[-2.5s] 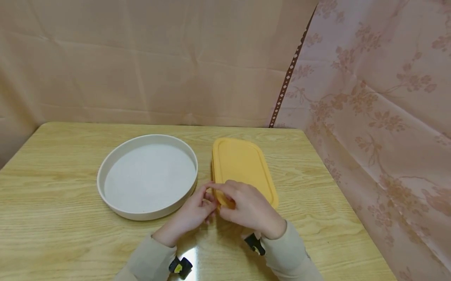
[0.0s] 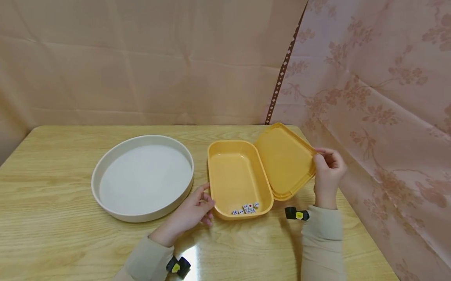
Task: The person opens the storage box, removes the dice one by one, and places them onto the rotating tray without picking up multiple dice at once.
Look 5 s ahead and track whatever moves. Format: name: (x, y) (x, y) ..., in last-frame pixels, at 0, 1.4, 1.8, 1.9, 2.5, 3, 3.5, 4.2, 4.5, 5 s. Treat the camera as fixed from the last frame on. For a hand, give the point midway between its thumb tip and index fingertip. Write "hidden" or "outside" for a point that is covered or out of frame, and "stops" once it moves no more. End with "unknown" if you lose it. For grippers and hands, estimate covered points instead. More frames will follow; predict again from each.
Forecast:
yellow box lid: (285, 161) (283, 168) (280, 172) stops
left hand: (213, 192) (213, 192) (213, 192) (213, 192) (213, 192) (213, 192) (210, 188) (165, 161) (136, 163) (113, 171)
right hand: (316, 151) (309, 180) (306, 189) (306, 190) (307, 192) (308, 190) (299, 163) (278, 155) (267, 160) (249, 174)

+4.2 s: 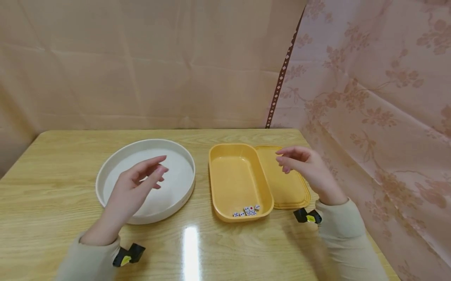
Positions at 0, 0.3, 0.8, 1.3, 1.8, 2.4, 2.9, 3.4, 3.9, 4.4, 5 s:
small white die: (236, 215) (236, 215) (236, 215) (236, 215) (236, 215) (236, 215) (235, 215) (235, 215) (235, 215) (234, 213) (231, 192)
left hand: (167, 164) (139, 165) (117, 173) (109, 181) (105, 185) stops
right hand: (277, 156) (267, 162) (249, 176) (242, 189) (238, 203) (237, 213) (235, 214) (236, 215) (236, 216) (235, 214) (230, 196)

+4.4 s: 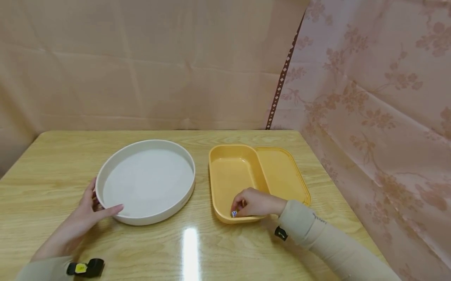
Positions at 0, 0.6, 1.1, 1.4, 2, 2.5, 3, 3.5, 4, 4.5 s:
small white die: (234, 214) (231, 193) (216, 185) (212, 171) (192, 157) (184, 153) (173, 155) (171, 161) (176, 164) (179, 166)
right hand: (235, 215) (231, 197) (215, 188) (209, 174) (191, 160) (184, 155) (172, 157) (171, 163) (175, 167) (178, 169)

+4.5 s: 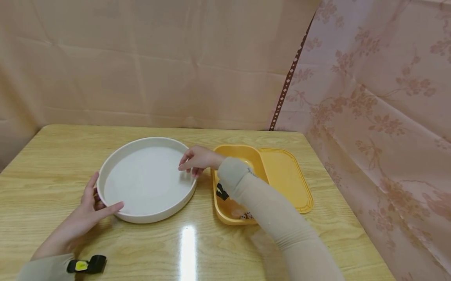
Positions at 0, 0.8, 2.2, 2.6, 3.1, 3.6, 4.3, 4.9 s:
right hand: (181, 169) (179, 167) (209, 165) (215, 174) (225, 188) (233, 207) (236, 216) (240, 218)

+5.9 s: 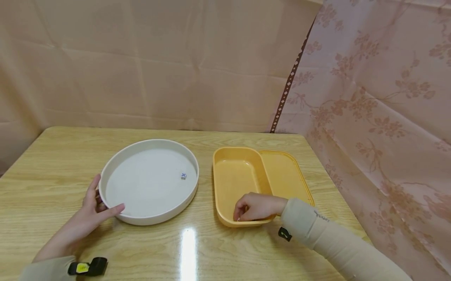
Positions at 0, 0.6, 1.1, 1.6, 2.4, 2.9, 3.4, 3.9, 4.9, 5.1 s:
small white die: (239, 219) (233, 210) (231, 208) (225, 206) (209, 206) (196, 205) (188, 195) (183, 185) (171, 193) (173, 192)
right hand: (239, 221) (233, 211) (231, 209) (225, 207) (209, 206) (196, 205) (188, 195) (184, 183) (171, 193) (172, 192)

